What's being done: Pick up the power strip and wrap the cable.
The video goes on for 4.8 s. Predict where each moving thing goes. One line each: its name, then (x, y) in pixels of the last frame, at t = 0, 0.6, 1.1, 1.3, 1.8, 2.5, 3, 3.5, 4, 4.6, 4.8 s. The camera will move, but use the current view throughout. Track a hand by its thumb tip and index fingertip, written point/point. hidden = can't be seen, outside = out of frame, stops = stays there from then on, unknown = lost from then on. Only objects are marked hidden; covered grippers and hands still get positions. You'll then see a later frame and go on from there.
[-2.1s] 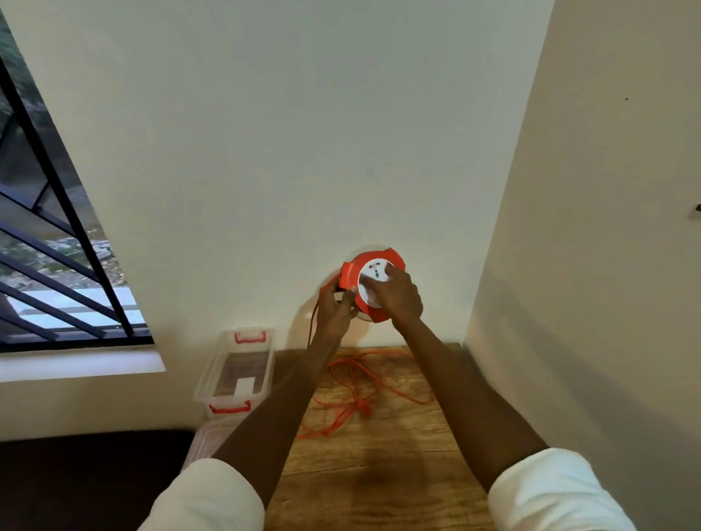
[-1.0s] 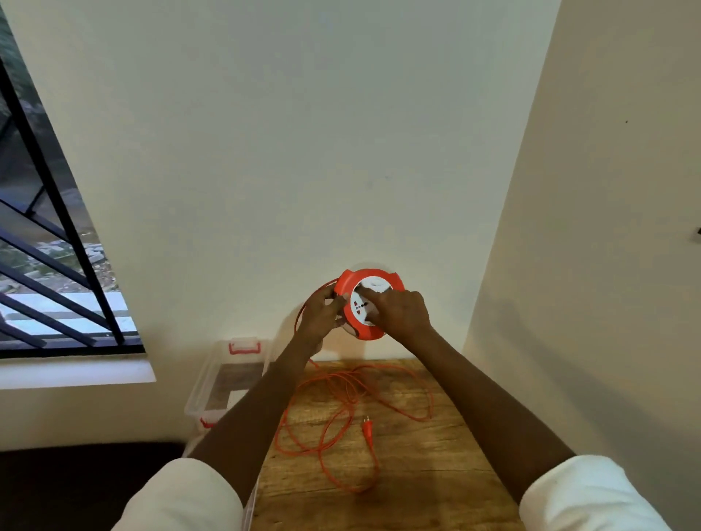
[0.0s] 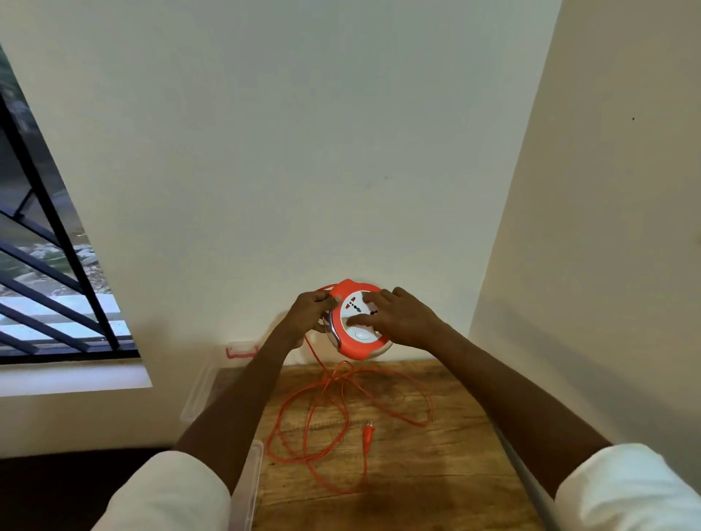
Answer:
round orange and white power strip reel with cable: (359, 317) (375, 306) (361, 312) (358, 318) (368, 310) (376, 318) (374, 321) (389, 318) (385, 347) (358, 348) (360, 349)
left hand: (339, 295)/(342, 296) (356, 302)/(351, 292) (336, 301)/(335, 298) (338, 296)/(338, 298) (348, 300)/(342, 295) (356, 318)/(351, 309) (336, 313)/(339, 321) (329, 343)/(321, 337) (337, 316)/(336, 317) (351, 316)/(352, 306) (348, 330)/(343, 318)
right hand: (388, 339)/(353, 317) (364, 295)/(389, 289) (379, 314)/(379, 305) (386, 339)/(358, 316) (364, 320)/(363, 292) (392, 311)/(395, 323) (393, 300)/(392, 302) (407, 299)/(411, 298) (399, 327)/(408, 320) (373, 334)/(377, 323) (376, 335)/(378, 323)

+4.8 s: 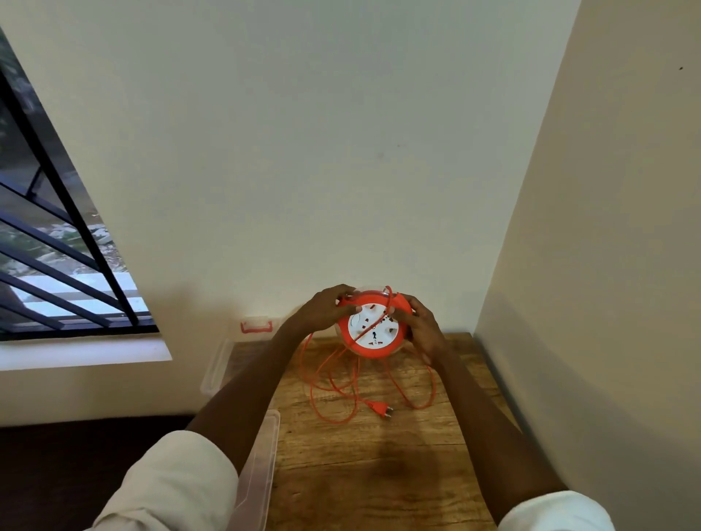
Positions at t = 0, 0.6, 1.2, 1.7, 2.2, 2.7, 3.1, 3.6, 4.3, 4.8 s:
round orange and white power strip reel with cable: (373, 324) (360, 325) (310, 311) (323, 318) (358, 318) (373, 282) (368, 292) (367, 299) (362, 298) (358, 310)
left hand: (361, 306)/(356, 293) (350, 307)/(343, 296) (292, 301)/(279, 299) (300, 309)/(295, 308) (324, 306)/(321, 304) (345, 292)/(343, 287) (353, 290)/(344, 280) (348, 288)/(338, 279) (341, 297)/(338, 292) (340, 296)/(341, 293)
right hand: (389, 311)/(391, 298) (388, 290)/(380, 288) (441, 324)/(437, 326) (403, 358)/(401, 367) (363, 298)/(365, 282) (397, 279)/(401, 275) (392, 290)/(392, 260) (381, 333)/(358, 296) (381, 296)/(383, 297) (387, 334)/(350, 310)

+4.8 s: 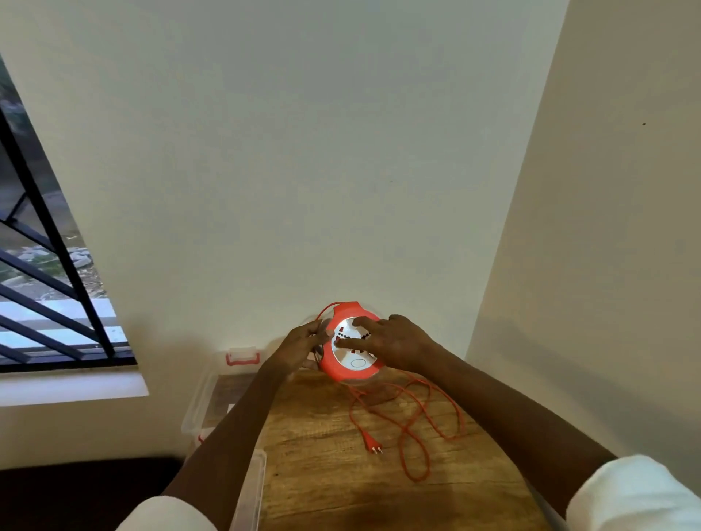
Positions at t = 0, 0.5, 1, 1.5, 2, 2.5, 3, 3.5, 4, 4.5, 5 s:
round orange and white power strip reel with cable: (352, 343) (357, 337) (362, 337) (350, 331) (364, 339) (384, 332) (403, 313) (412, 319) (388, 310) (377, 312) (351, 318)
left hand: (334, 328)/(334, 324) (339, 341)/(335, 333) (349, 343)/(339, 332) (332, 320)/(331, 318) (352, 342)/(342, 332) (346, 351)/(334, 343) (348, 356)/(348, 360) (328, 327)/(319, 366) (360, 371)/(360, 368) (361, 336)/(344, 320) (328, 317)/(326, 315)
right hand: (381, 367)/(344, 343) (355, 349)/(346, 320) (365, 325)/(369, 342) (376, 352)/(342, 330) (355, 332)/(376, 321) (376, 323)/(394, 312) (394, 313)/(415, 300) (401, 313)/(425, 306) (379, 302)/(400, 300) (367, 308)/(390, 299) (369, 315)/(363, 304)

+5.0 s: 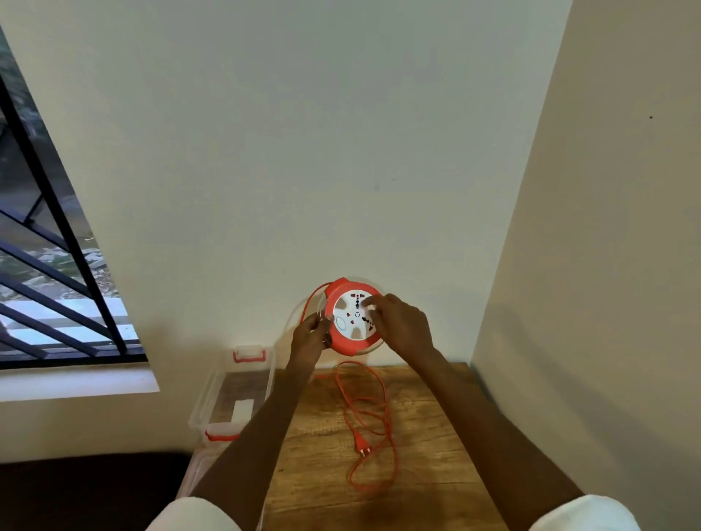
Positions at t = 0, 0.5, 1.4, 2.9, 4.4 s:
round orange and white power strip reel with cable: (354, 315) (355, 346) (382, 330) (380, 335) (405, 341)
left hand: (331, 314)/(330, 313) (337, 326)/(339, 333) (358, 332)/(354, 325) (354, 342)/(359, 339) (354, 323)/(354, 326)
right hand: (371, 313)/(366, 302) (386, 369)/(349, 355) (377, 315)/(393, 324) (368, 338)/(381, 314) (395, 356)/(402, 326)

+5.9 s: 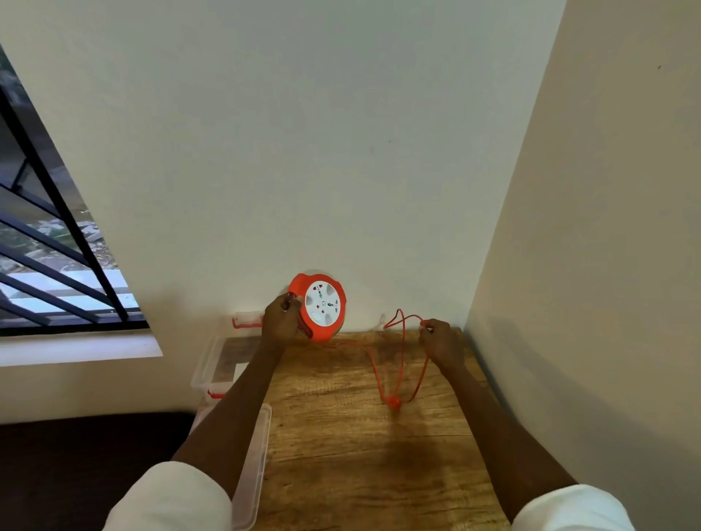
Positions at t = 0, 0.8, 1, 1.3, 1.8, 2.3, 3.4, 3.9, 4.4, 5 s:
round orange and white power strip reel with cable: (320, 305) (325, 289) (329, 269) (337, 272) (357, 227) (371, 232) (385, 270) (376, 266) (375, 288) (386, 280)
left hand: (298, 296)/(299, 296) (298, 282)/(299, 281) (299, 254)/(307, 256) (309, 242)/(318, 254) (354, 263)/(355, 264) (357, 243)/(347, 232) (369, 280)/(356, 269) (357, 268)/(345, 260) (360, 283)/(352, 280) (368, 286)/(351, 276)
right hand: (424, 327)/(423, 324) (396, 306)/(391, 300) (358, 257)/(365, 243) (349, 244)/(349, 247) (383, 226)/(386, 224) (394, 248)/(408, 217) (386, 253)/(391, 271) (394, 268)/(399, 261) (400, 309)/(363, 286) (375, 269)/(396, 267)

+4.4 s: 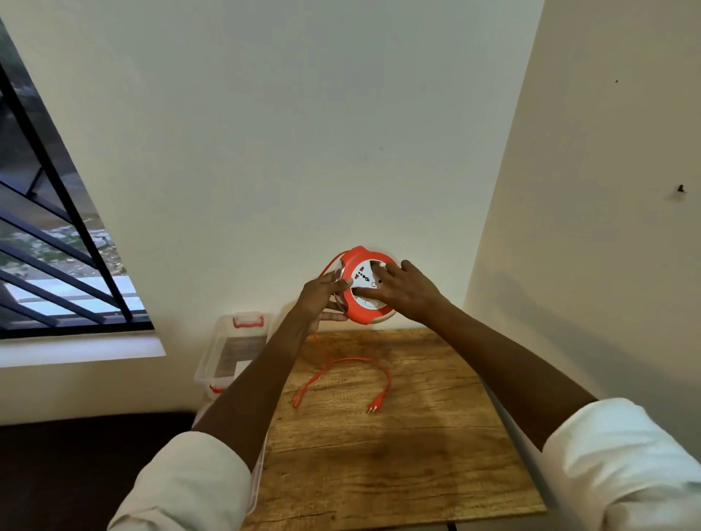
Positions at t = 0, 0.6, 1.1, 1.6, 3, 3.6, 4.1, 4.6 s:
round orange and white power strip reel with cable: (367, 285) (378, 277) (371, 276) (361, 294) (379, 280) (388, 281) (401, 264) (400, 245)
left hand: (353, 279)/(346, 277) (360, 282)/(345, 274) (351, 275)/(342, 269) (349, 285)/(342, 279) (343, 270)/(345, 287) (344, 267)/(340, 270) (322, 296)/(334, 294) (346, 266)/(352, 284)
right hand: (391, 304)/(356, 283) (367, 266)/(387, 265) (381, 274)/(384, 285) (385, 317)/(353, 294) (397, 265)/(403, 261) (399, 268)/(412, 252) (421, 253)/(427, 247) (421, 234)/(431, 231)

